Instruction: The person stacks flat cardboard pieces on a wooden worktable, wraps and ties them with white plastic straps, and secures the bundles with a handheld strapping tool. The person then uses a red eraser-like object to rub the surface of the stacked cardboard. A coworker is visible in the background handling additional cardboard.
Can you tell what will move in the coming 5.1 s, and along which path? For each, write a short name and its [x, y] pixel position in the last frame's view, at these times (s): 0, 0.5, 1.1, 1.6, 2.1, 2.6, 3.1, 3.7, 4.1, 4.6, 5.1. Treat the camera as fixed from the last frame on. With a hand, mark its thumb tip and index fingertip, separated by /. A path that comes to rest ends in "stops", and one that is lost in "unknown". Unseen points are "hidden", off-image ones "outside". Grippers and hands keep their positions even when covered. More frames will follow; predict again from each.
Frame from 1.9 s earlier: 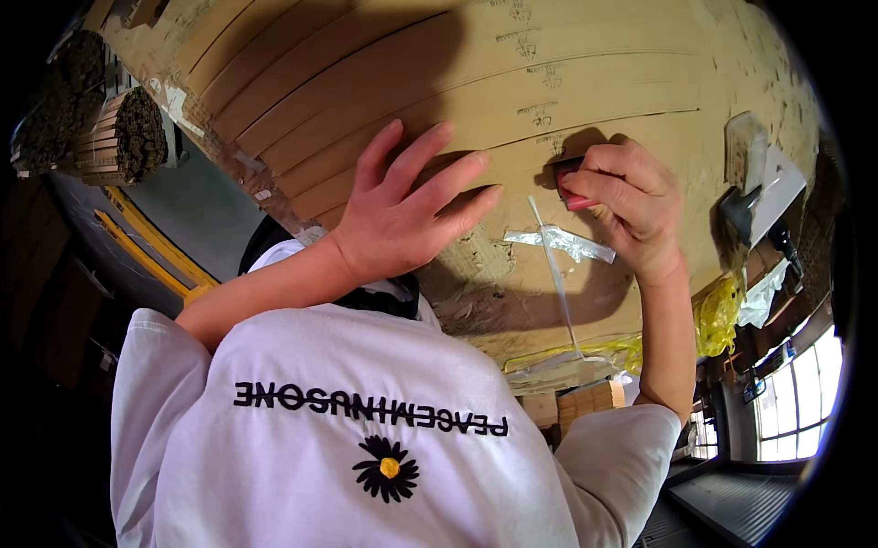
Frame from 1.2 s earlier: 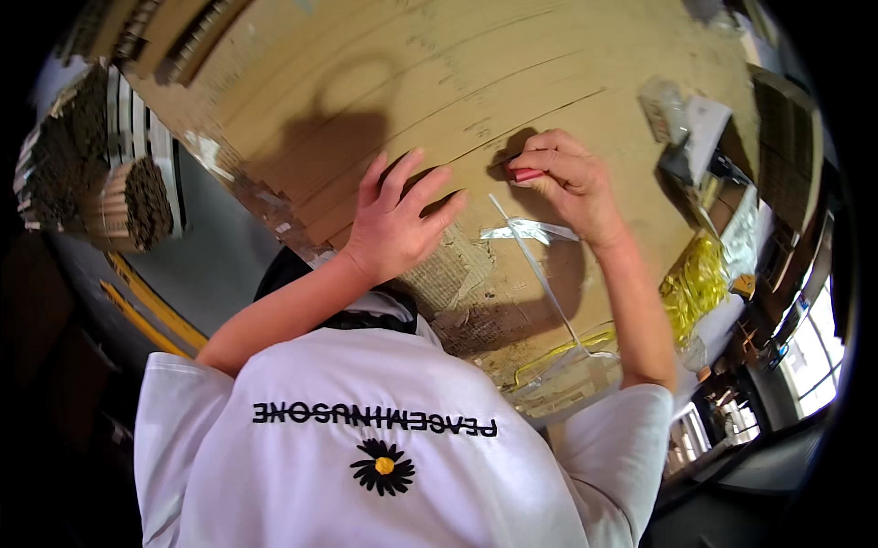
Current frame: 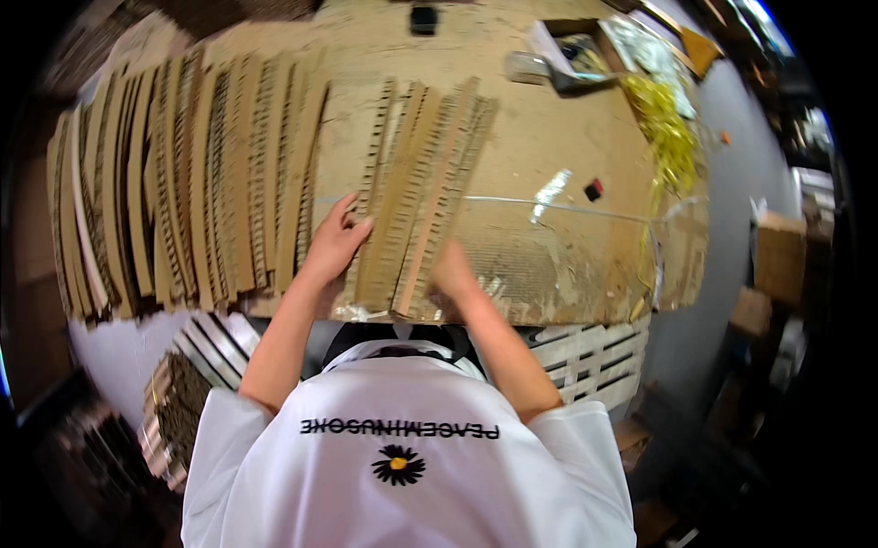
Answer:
white plastic strap: [576, 210] [567, 213] [543, 211] outside [70, 205] [45, 196] [65, 185] [61, 172] [74, 132] [74, 143] [27, 179]
large bundle of honeycomb cardboard strips: [185, 181] [185, 181] [185, 181] [185, 181] [185, 181] [185, 181] [185, 181] [185, 181] [182, 167] [165, 183] [117, 207]
small batch of cardboard strips: [418, 192] [441, 152] [345, 181] hidden hidden hidden hidden hidden hidden hidden hidden
left hand: [369, 222]/[355, 200] [415, 215]/[412, 173] [351, 204]/[319, 165] [296, 220]/[278, 172] [64, 294]/[71, 296] [82, 260]/[87, 260] [82, 227]/[95, 234] [90, 226]/[92, 218] [107, 214]/[111, 211] [87, 217]/[90, 222] [41, 219]/[44, 219]
right hand: [420, 258]/[418, 246] [618, 219]/[609, 230] [641, 193]/[637, 186] outside outside [116, 17]/[126, 16] [122, 50]/[131, 56] [99, 82]/[106, 85] [74, 114]/[78, 121] [55, 142]/[61, 149] unknown

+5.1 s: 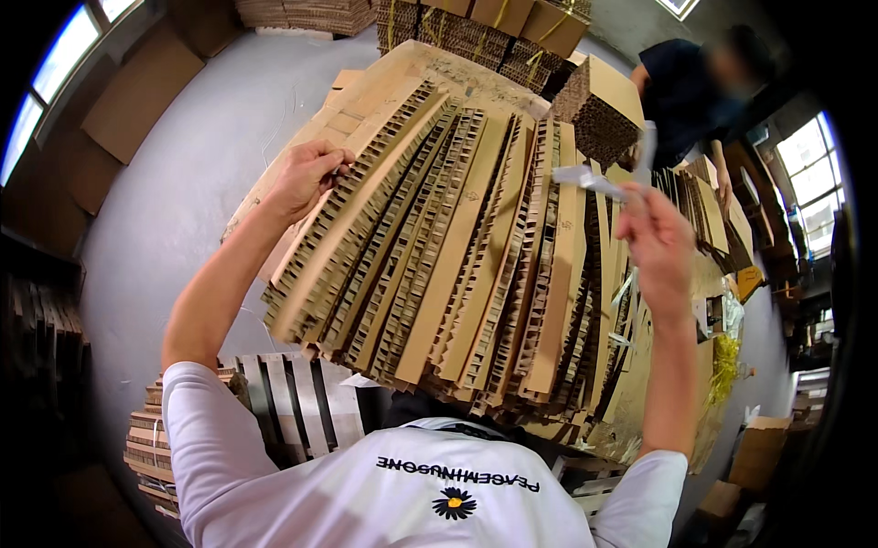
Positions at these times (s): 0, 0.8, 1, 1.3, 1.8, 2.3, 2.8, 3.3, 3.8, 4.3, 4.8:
white plastic strap: [597, 182] [589, 156] [649, 216] [686, 207] [578, 221] [650, 200] [662, 144] [626, 217] [601, 258] [587, 263] [701, 273]
large bundle of honeycomb cardboard strips: [453, 260] [432, 236] [478, 270] [484, 287] [484, 279] [512, 288] [530, 285] [524, 299] [527, 283] [510, 272] [537, 252]
left hand: [341, 149]/[345, 156] [433, 85]/[430, 95] [620, 150]/[612, 165] [698, 182]/[690, 194] [643, 156]/[627, 154] [596, 186]/[590, 202] [618, 152]/[616, 174] [612, 177]/[600, 204] [589, 156]/[577, 181] [552, 133]/[550, 168] [784, 142]/[771, 162]
right hand: [630, 199]/[615, 192] [604, 156]/[602, 175] [634, 215]/[627, 225] [643, 217]/[627, 212] [685, 207]/[672, 225] [722, 210]/[695, 217] [678, 125]/[671, 152] [709, 104]/[690, 114] [673, 280]/[658, 257] [612, 327]/[604, 313] [639, 322]/[623, 302]

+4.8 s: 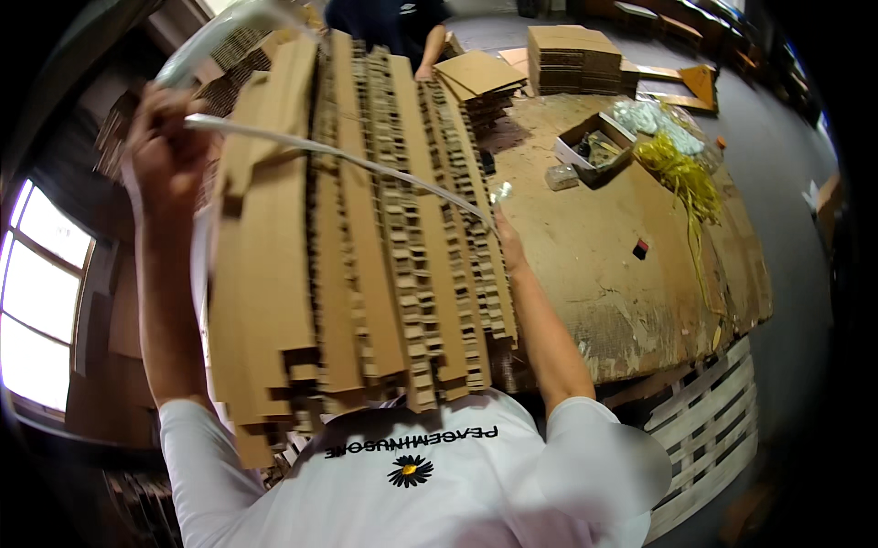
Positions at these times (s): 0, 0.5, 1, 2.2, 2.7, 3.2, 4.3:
white plastic strap: [322, 149] [288, 134] [286, 146] [313, 224] [314, 179] [315, 156] [342, 198]
large bundle of honeycomb cardboard strips: [357, 233] [337, 280] [339, 305] [337, 305] [344, 300] [335, 302] [347, 290]
left hand: [167, 87]/[160, 121] [245, 113]/[264, 131] [276, 74]/[309, 81] [271, 217]/[282, 204] [315, 144]/[334, 137] [308, 164]/[334, 146] [300, 175]/[313, 194]
right hand: [496, 209]/[482, 205] [316, 174]/[317, 167] [273, 194]/[276, 200] [307, 178]/[303, 176] [323, 152]/[323, 156] [315, 150]/[310, 150] [341, 123]/[342, 142]

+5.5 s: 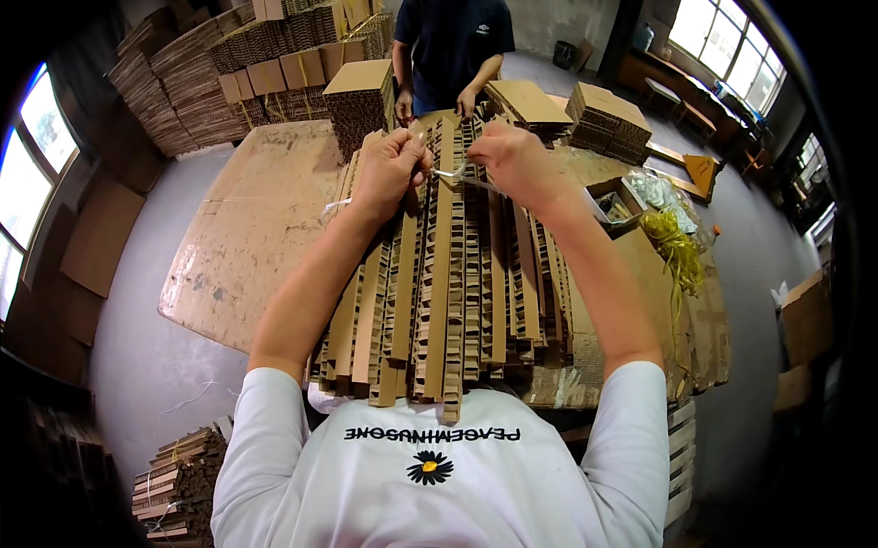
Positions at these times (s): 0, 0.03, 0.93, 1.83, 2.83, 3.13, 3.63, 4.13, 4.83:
white plastic strap: [450, 175] [453, 173] [468, 179] [465, 168] [476, 180] [483, 174] [497, 96] [467, 155] [419, 167]
large bundle of honeycomb cardboard strips: [439, 267] [442, 265] [442, 269] [444, 249] [452, 256] [460, 251] [437, 222] [430, 245] [506, 171]
left hand: [422, 137]/[422, 156] [422, 137]/[423, 156] [417, 140]/[420, 163] [378, 106]/[368, 131] [427, 143]/[421, 163] [379, 139]/[376, 157] [415, 2]/[409, 28] [423, 79]/[419, 97] [289, 136]/[292, 155]
right hand: [480, 161]/[474, 160] [478, 164]/[473, 163] [499, 163]/[504, 173] [552, 123]/[565, 152] [578, 148]/[572, 160] [561, 277]/[544, 284] [538, 301]/[515, 304] [527, 307]/[509, 307] [646, 235]/[634, 230]

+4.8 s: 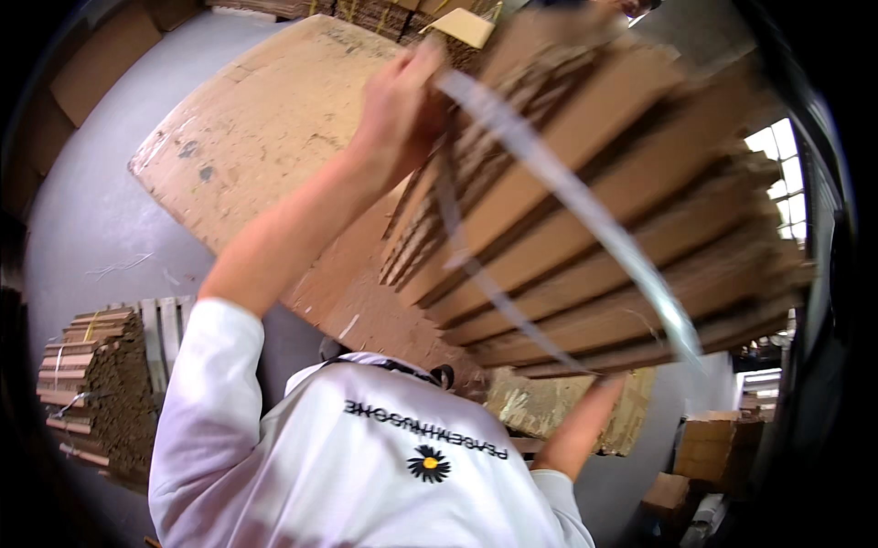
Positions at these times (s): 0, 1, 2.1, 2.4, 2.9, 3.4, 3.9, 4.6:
white plastic strap: [562, 185] [406, 269] [390, 273] [390, 270] [378, 268] [374, 275] [376, 289] [384, 309]
large bundle of honeycomb cardboard strips: [590, 212] [540, 229] [529, 233] [528, 236] [510, 246] [535, 247] [521, 253] [524, 245]
left hand: [437, 57]/[428, 80] [427, 216]/[425, 231] [395, 212]/[394, 231] [393, 217]/[391, 232] [385, 215]/[383, 230] [384, 213]/[381, 226] [383, 216]/[393, 213] [367, 198]/[378, 196]
right hand: [642, 311]/[632, 299] [629, 212]/[642, 213] [536, 88]/[532, 69] [571, 115]/[576, 106] [541, 107]/[549, 87] [622, 194]/[639, 189] [621, 312]/[645, 262] [629, 318]/[643, 281]

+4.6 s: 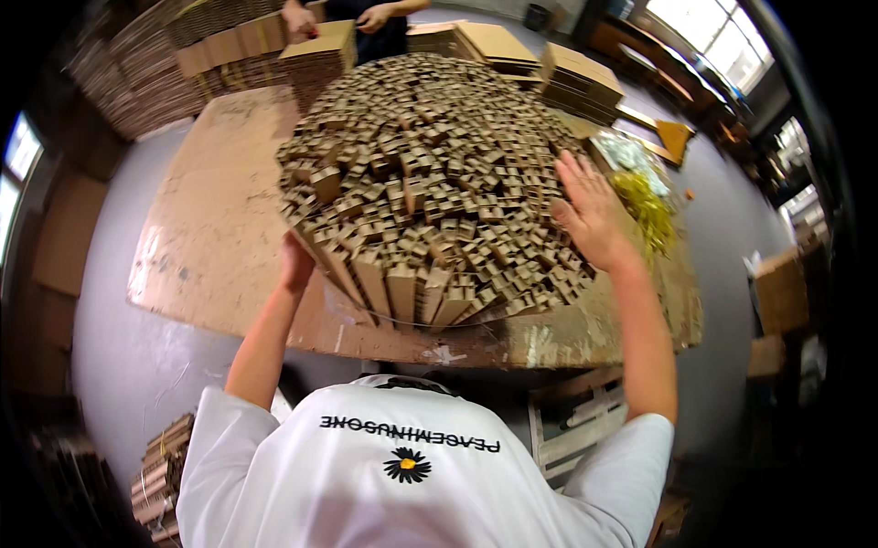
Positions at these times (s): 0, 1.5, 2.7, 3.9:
white plastic strap: [364, 310] [339, 270] [312, 261] [267, 170]
large bundle of honeycomb cardboard strips: [432, 192] [421, 202] [385, 202] [318, 170]
left hand: [303, 224]/[311, 219] [338, 236]/[339, 251] [291, 249]/[297, 264] [362, 67]/[339, 74]
right hand: [554, 204]/[568, 159] [521, 361]/[529, 355] [334, 276]/[339, 266] outside

